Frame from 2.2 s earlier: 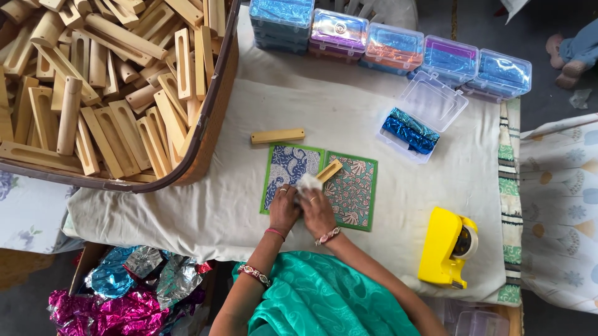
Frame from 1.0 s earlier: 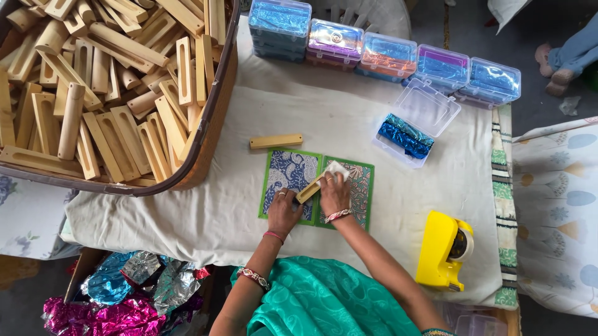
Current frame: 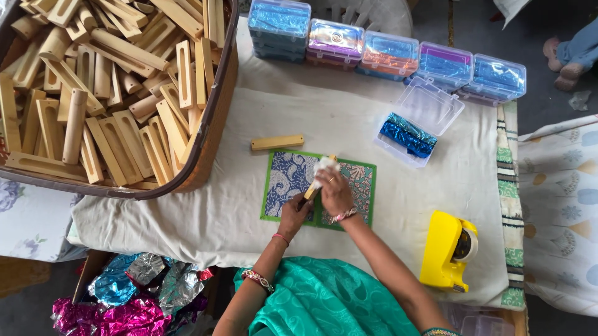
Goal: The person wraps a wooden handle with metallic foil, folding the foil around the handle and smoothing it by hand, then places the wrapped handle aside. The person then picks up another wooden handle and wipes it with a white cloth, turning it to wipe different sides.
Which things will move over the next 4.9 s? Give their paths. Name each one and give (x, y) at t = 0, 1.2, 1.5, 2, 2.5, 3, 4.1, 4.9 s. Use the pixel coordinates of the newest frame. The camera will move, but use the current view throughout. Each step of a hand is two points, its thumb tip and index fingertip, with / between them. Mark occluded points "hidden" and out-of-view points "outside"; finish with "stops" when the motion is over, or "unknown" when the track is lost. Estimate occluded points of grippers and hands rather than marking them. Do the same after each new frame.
white cloth: (324, 171) (313, 185) (331, 160) (327, 159) (312, 185) (310, 187) (311, 184) (327, 176)
left hand: (311, 203)/(311, 197) (298, 194)/(305, 197) (304, 189)/(310, 198) (299, 192)/(304, 204) (298, 191)/(305, 201) (299, 193)/(307, 202) (307, 201)/(303, 193) (302, 197)/(306, 203)
right hand: (326, 184)/(318, 177) (319, 201)/(305, 190) (330, 173)/(322, 160) (330, 172)/(317, 160) (317, 201)/(303, 190) (314, 206)/(300, 195) (313, 203)/(301, 190) (333, 174)/(328, 162)

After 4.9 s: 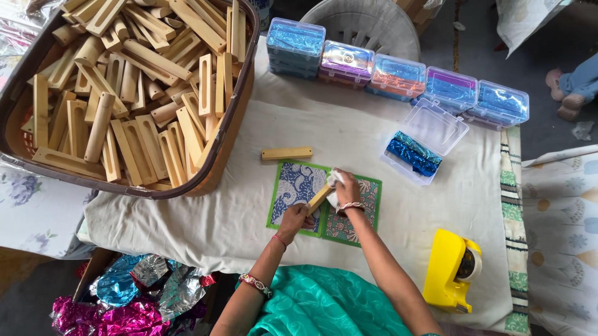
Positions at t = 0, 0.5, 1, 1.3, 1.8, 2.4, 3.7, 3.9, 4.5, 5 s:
slotted wooden handle: (320, 196) (320, 192) (321, 190) (309, 185) (313, 187) (323, 200) (312, 198) stops
white cloth: (334, 185) (318, 191) (336, 188) (319, 205) (309, 192) (335, 180) (321, 188) (322, 183) (317, 208) (321, 179)
left hand: (308, 203)/(312, 209) (301, 202)/(308, 206) (326, 204)/(331, 211) (311, 198)/(325, 212) (311, 203)/(316, 212) (318, 206)/(327, 214) (299, 197)/(313, 211) (300, 196)/(314, 210) (294, 195)/(315, 203) (292, 194)/(315, 205)
right hand: (339, 183)/(335, 171) (322, 207)/(311, 192) (333, 185)/(337, 176) (318, 211)/(314, 196) (309, 205)/(304, 190) (333, 168)/(332, 172) (324, 205)/(312, 198) (325, 194)/(317, 185) (323, 215)/(320, 202) (318, 187)/(317, 175)

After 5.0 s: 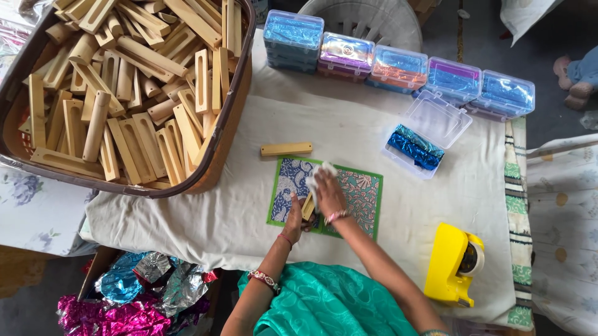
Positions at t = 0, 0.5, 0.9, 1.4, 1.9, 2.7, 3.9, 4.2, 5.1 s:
slotted wooden handle: (313, 198) (314, 192) (311, 197) (313, 192) (317, 199) (326, 193) (323, 192) stops
white cloth: (320, 176) (328, 205) (318, 179) (313, 219) (342, 209) (337, 210) (334, 180) (323, 205) (320, 190)
left hand: (291, 192)/(314, 203) (308, 199)/(316, 211) (306, 202)/(311, 209) (303, 198)/(316, 201) (326, 206)/(329, 201) (326, 208)/(320, 195) (318, 216)/(316, 198) stops
right hand: (318, 185)/(316, 173) (332, 212)/(331, 197) (320, 189)/(313, 179) (318, 229)/(307, 216) (341, 210)/(345, 199) (340, 219)/(333, 205) (337, 187)/(331, 181) (324, 206)/(320, 199) (319, 207)/(312, 195)

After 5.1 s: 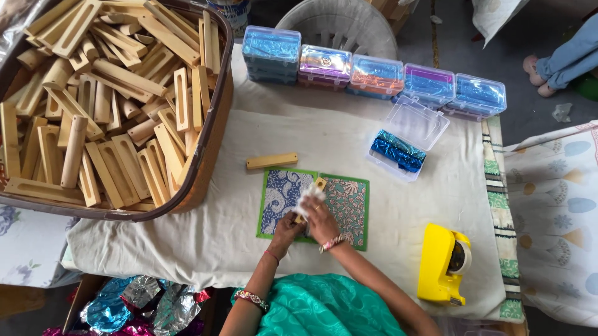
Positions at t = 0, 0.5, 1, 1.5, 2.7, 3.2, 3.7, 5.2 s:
slotted wooden handle: (309, 201) (308, 203) (305, 201) (302, 200) (316, 203) (317, 197) (298, 208) (302, 214)
white cloth: (309, 198) (311, 193) (332, 203) (314, 181) (331, 181) (324, 216) (334, 207) (310, 206)
left hand: (305, 224)/(303, 210) (304, 222)/(302, 208) (290, 211)/(298, 210) (290, 208)/(300, 217) (303, 208)/(316, 224) (309, 209)/(319, 219) (284, 206)/(301, 207) (283, 208)/(304, 210)
right hand: (309, 215)/(301, 204) (313, 204)/(310, 194) (335, 206)/(337, 195) (312, 189)/(309, 180) (328, 175)/(326, 172) (320, 218)/(327, 201) (331, 200)/(339, 191) (311, 213)/(304, 210)

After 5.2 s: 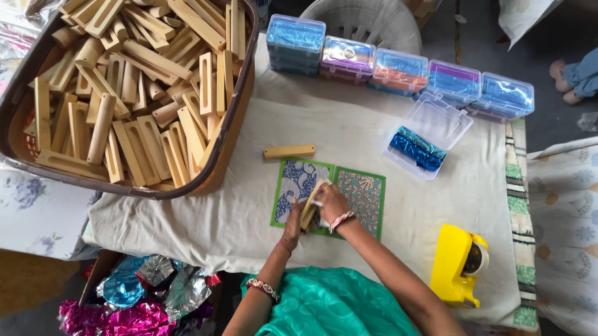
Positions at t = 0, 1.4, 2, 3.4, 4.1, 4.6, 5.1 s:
slotted wooden handle: (312, 203) (304, 188) (307, 188) (408, 200) (400, 199) stops
slotted wooden handle: (289, 151) (289, 151) (289, 151) (289, 151) (304, 156) (330, 195) (331, 194)
white cloth: (320, 196) (325, 228) (302, 202) (401, 222) (405, 223) (352, 188) (335, 186)
left hand: (294, 196)/(314, 199) (300, 190)/(307, 193) (291, 194)/(308, 195) (387, 211)/(399, 188) (295, 169)/(291, 160) (313, 216)/(309, 199) (311, 213)/(308, 202)
right hand: (321, 202)/(314, 199) (327, 236)/(317, 230) (308, 212)/(297, 199) (398, 227)/(403, 214) (402, 229)/(415, 219) (352, 194)/(356, 180) (340, 202)/(334, 184)

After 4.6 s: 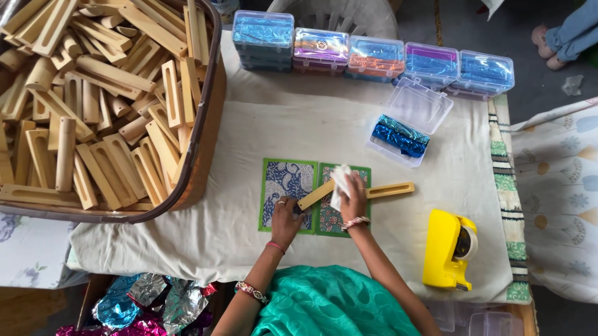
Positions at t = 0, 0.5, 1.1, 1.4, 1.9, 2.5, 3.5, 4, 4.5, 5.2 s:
slotted wooden handle: (319, 193) (319, 192) (317, 192) (315, 185) (311, 185) (310, 180) (311, 182) (311, 187) (314, 184) (309, 185)
white cloth: (340, 183) (323, 183) (327, 179) (331, 176) (322, 171) (308, 183) (322, 168) (323, 173) (322, 176) (308, 187)
left hand: (303, 216)/(297, 199) (301, 213)/(297, 203) (305, 208)/(298, 200) (302, 197)/(301, 203) (297, 196)/(298, 201) (290, 193)/(298, 203) (297, 196)/(302, 203) (299, 200)/(301, 208) (301, 199)/(304, 205) (293, 202)/(300, 210)
right hand: (341, 190)/(344, 175) (330, 199)/(321, 182) (338, 191)/(328, 175) (342, 188)/(333, 169) (329, 184)/(319, 171) (315, 193)/(306, 184) (327, 177)/(319, 172) (329, 183)/(320, 176) (324, 184)/(317, 180) (315, 197)/(302, 190)

